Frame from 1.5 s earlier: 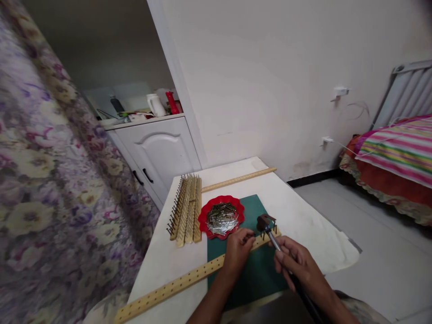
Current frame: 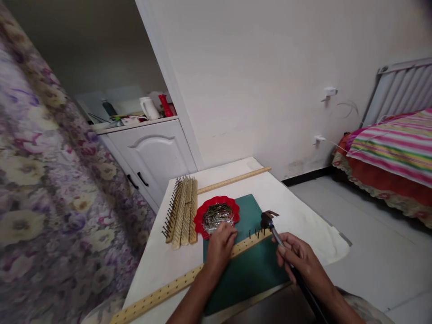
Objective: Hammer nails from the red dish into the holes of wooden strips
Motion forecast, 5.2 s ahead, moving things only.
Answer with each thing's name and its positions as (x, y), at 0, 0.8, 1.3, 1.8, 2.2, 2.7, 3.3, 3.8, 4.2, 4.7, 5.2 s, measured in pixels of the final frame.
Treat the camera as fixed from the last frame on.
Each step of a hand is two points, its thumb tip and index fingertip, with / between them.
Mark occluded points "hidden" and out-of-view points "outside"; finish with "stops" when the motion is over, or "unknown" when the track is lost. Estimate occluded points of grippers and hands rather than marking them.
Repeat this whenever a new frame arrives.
claw hammer with black handle: (286, 253) (287, 254) (280, 257) (273, 258) (274, 257) (290, 248) (287, 246) (284, 244) (285, 246) (286, 250) (287, 250)
metal nail: (236, 231) (251, 237) (253, 235) (251, 235) (252, 235) (255, 234) stops
left hand: (235, 232)/(240, 234) (248, 241)/(250, 245) (252, 239)/(252, 245) (251, 239)/(251, 245) (251, 240)/(252, 245) (234, 257)/(238, 248) (231, 226)/(235, 226) (225, 205)/(227, 210) (224, 210)/(226, 212) (241, 240)/(245, 241) (244, 238)/(244, 243)
right hand: (278, 245)/(274, 243) (279, 245)/(275, 244) (273, 251)/(270, 251) (266, 252)/(264, 255) (267, 251)/(264, 253) (284, 239)/(279, 237) (282, 240)/(277, 238) (279, 239)/(276, 240) (280, 240)/(275, 239) (280, 242)/(277, 242) (280, 243)/(276, 242)

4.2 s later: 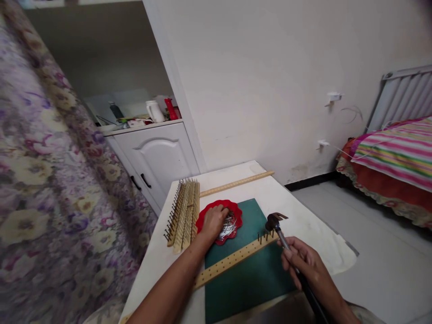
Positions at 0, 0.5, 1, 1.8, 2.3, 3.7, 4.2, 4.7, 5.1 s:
claw hammer with black handle: (290, 254) (292, 259) (292, 259) (274, 264) (271, 263) (278, 255) (286, 258) (292, 262) (290, 261)
left hand: (226, 214)/(228, 216) (243, 246)/(248, 248) (247, 244)/(247, 249) (252, 241)/(252, 248) (250, 244)/(252, 247) (226, 209)/(227, 215) (224, 218)/(228, 218) (243, 251)/(248, 255) (247, 250)/(251, 253)
right hand: (285, 247)/(279, 246) (285, 250)/(281, 249) (285, 250)/(281, 250) (266, 256)/(263, 256) (262, 257)/(259, 258) (273, 250)/(270, 250) (280, 250)/(275, 249) (283, 252)/(281, 253) (282, 251)/(277, 250)

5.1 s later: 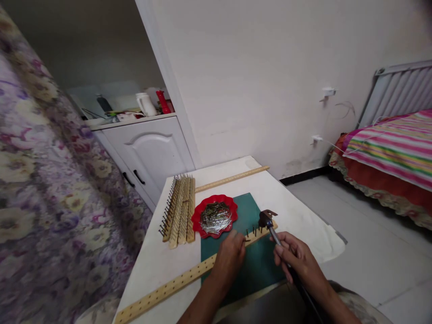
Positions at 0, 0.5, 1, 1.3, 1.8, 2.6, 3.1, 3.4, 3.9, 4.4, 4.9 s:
claw hammer with black handle: (283, 252) (282, 252) (272, 257) (271, 255) (272, 254) (284, 245) (295, 246) (292, 249) (291, 249) (289, 253) (286, 255)
long wooden strip with holes: (204, 266) (203, 266) (205, 265) (205, 265) (205, 266) (203, 264) (196, 276) (188, 284) (173, 286) (163, 296) (164, 293)
metal nail: (246, 240) (248, 234) (249, 235) (249, 234) (250, 235) (212, 267) stops
left hand: (242, 243)/(246, 246) (250, 239)/(252, 240) (249, 238)/(251, 245) (249, 237)/(251, 244) (250, 238)/(251, 245) (232, 243)/(235, 239) (218, 264)/(223, 256) (208, 274)/(214, 265) (199, 276)/(207, 267) (188, 287)/(193, 276) (237, 284)/(239, 264)
right hand: (275, 243)/(271, 242) (273, 245)/(270, 243) (264, 253)/(261, 254) (264, 251)/(260, 252) (265, 250)/(261, 250) (276, 236)/(273, 236) (287, 235)/(282, 231) (285, 238)/(280, 235) (284, 239)/(280, 237) (280, 242)/(277, 240) (279, 246)/(275, 245)

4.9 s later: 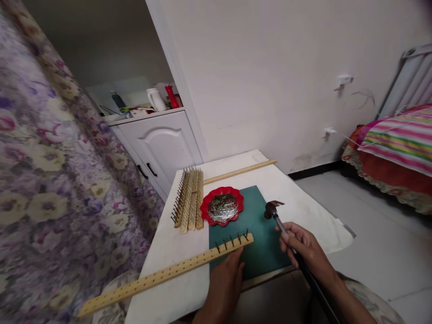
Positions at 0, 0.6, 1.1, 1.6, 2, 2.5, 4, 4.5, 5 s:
claw hammer with black handle: (289, 241) (284, 245) (278, 252) (272, 258) (274, 256) (275, 254) (278, 243) (275, 240) (278, 241)
left hand: (241, 266)/(244, 249) (247, 259)/(244, 240) (248, 259)/(246, 239) (248, 261)/(246, 241) (248, 261)/(246, 241) (248, 261)/(246, 241) (223, 223)/(228, 223) (225, 224)/(231, 225) (196, 266)/(202, 258)
right hand: (282, 232)/(278, 232) (275, 237)/(273, 238) (270, 247)/(266, 247) (265, 255)/(262, 258) (267, 251)/(262, 252) (267, 250)/(262, 250) (273, 237)/(270, 238) (269, 235)/(267, 234) (270, 232)/(268, 231)

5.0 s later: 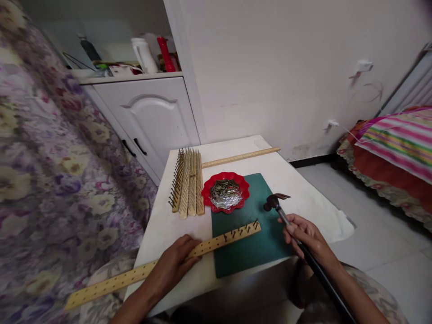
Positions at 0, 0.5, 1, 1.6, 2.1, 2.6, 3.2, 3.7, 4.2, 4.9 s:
claw hammer with black handle: (295, 234) (301, 239) (298, 237) (297, 236) (293, 234) (291, 235) (278, 245) (283, 248) (298, 291) outside
long wooden strip with holes: (175, 258) (186, 270) (193, 270) (199, 270) (199, 270) (199, 270) (199, 270) (199, 270) (199, 270) (184, 271)
left hand: (200, 256)/(206, 246) (207, 268)/(211, 257) (215, 245)/(223, 240) (249, 222)/(255, 221) (258, 222)/(263, 222) (259, 222)/(261, 225) (258, 222)/(260, 224) (258, 223)/(258, 225) (244, 225)/(253, 222) (182, 283)/(192, 267)
right hand: (287, 225)/(281, 222) (292, 226)/(285, 224) (289, 225)/(283, 223) (288, 225)/(283, 223) (284, 224)/(279, 222) (283, 225)/(278, 223) (271, 235)/(267, 233) (276, 240)/(272, 236) (294, 285)/(285, 270) outside/(292, 305)

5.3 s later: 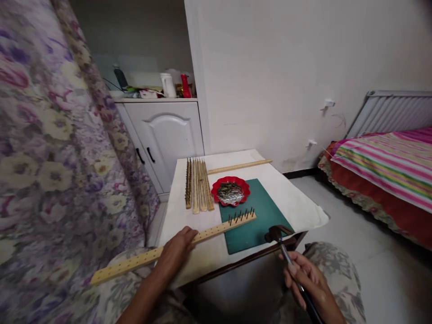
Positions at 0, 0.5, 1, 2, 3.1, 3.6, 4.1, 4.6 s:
claw hammer with black handle: (293, 268) (289, 264) (291, 262) (298, 262) (291, 250) (275, 233) (279, 235) (269, 235)
long wooden strip with holes: (186, 241) (191, 238) (212, 225) stops
left hand: (192, 245)/(199, 237) (196, 242)/(202, 234) (209, 231)/(217, 224) (257, 241)/(257, 225) stops
right hand: (290, 262)/(282, 259) (287, 259)/(280, 257) (289, 260)/(282, 256) (295, 259)/(290, 259) (288, 244)/(281, 243) (270, 224)/(266, 226) (273, 228)/(268, 229) (265, 226)/(261, 229)

